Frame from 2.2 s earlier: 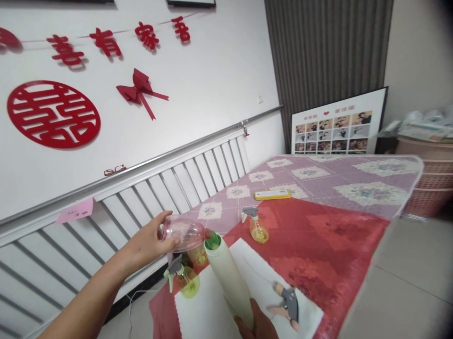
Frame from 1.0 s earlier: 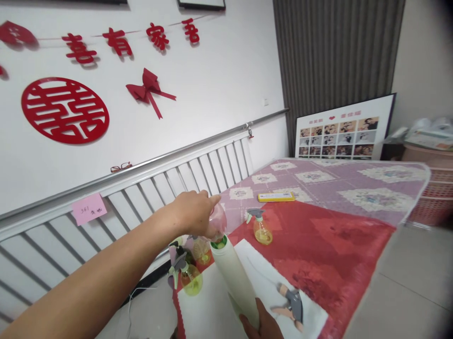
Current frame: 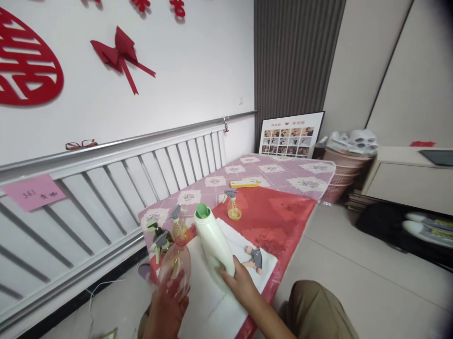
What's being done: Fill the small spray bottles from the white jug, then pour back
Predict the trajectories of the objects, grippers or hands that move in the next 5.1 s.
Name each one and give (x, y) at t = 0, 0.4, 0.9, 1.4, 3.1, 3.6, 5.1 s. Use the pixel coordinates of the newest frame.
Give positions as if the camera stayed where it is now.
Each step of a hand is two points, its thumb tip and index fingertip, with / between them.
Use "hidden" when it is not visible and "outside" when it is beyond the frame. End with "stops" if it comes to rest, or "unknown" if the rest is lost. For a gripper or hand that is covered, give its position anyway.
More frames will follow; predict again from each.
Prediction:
pink translucent bottle: (175, 269) (181, 279) (187, 282) (187, 289) (190, 294) (195, 296) (188, 292)
grey spray head with pink trigger: (255, 259) (255, 260) (253, 253) (266, 251) hidden hidden hidden
left hand: (166, 274)/(167, 263) (172, 292)/(181, 283) (184, 299)/(185, 285) (186, 306)/(183, 286) (173, 299)/(185, 284) (177, 296)/(186, 285) (175, 299)/(185, 288)
right hand: (223, 270)/(221, 260) (252, 246)/(250, 246) (249, 251)/(250, 252) (255, 242)/(259, 247) unknown

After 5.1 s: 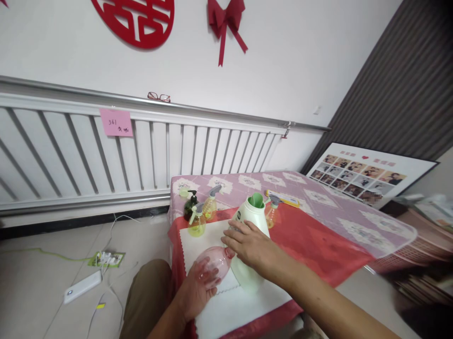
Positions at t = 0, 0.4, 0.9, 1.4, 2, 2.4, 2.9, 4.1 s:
grey spray head with pink trigger: hidden (240, 251) (246, 254) (246, 250) (237, 234) (231, 230) (223, 234) (222, 237)
left hand: (201, 263)/(209, 260) (200, 261)/(209, 259) (198, 260)/(209, 261) (196, 263)/(208, 259) (200, 263)/(209, 259) (202, 268)/(208, 259) (215, 284)/(205, 259) (217, 281)/(201, 258)
right hand: (234, 245)/(222, 240) (244, 252)/(229, 240) (240, 288)/(239, 269) (231, 249)/(228, 240) (225, 240)/(220, 237) (222, 240)/(219, 242) (212, 244)/(214, 242) (214, 246)/(212, 240)

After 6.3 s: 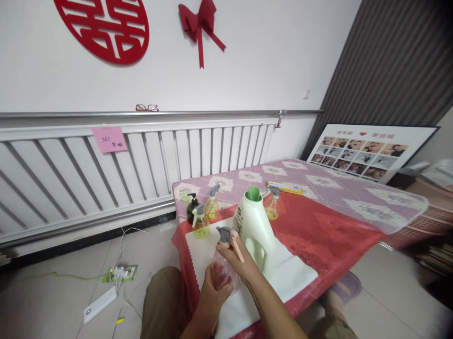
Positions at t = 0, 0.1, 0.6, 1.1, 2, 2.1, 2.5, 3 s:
pink translucent bottle: (223, 271) (223, 271) (225, 270) (225, 270) (221, 265) (223, 264) (220, 233) (218, 224)
grey spray head with pink trigger: (226, 235) (226, 235) (224, 235) (221, 235) (216, 236) (218, 235) (232, 215) (222, 208)
right hand: (218, 244)/(223, 240) (218, 244)/(219, 239) (224, 236)/(217, 239) (218, 241)/(224, 240) (219, 279)/(224, 243) (220, 277)/(226, 243) (218, 237)/(232, 218) (213, 223)/(228, 209)

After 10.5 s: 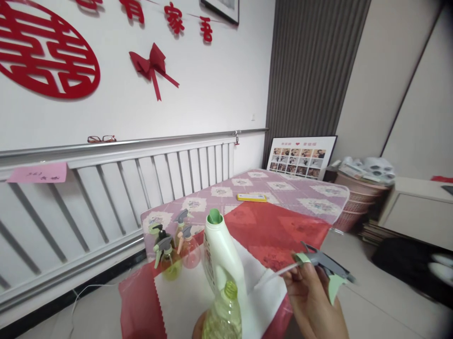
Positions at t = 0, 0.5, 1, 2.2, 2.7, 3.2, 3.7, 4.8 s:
yellow ribbed bottle: hidden (187, 274) (184, 238) (186, 220) (186, 218) (187, 215) (188, 214) (190, 212)
grey spray head with green trigger: (326, 267) (299, 271) (283, 273) (284, 275) stops

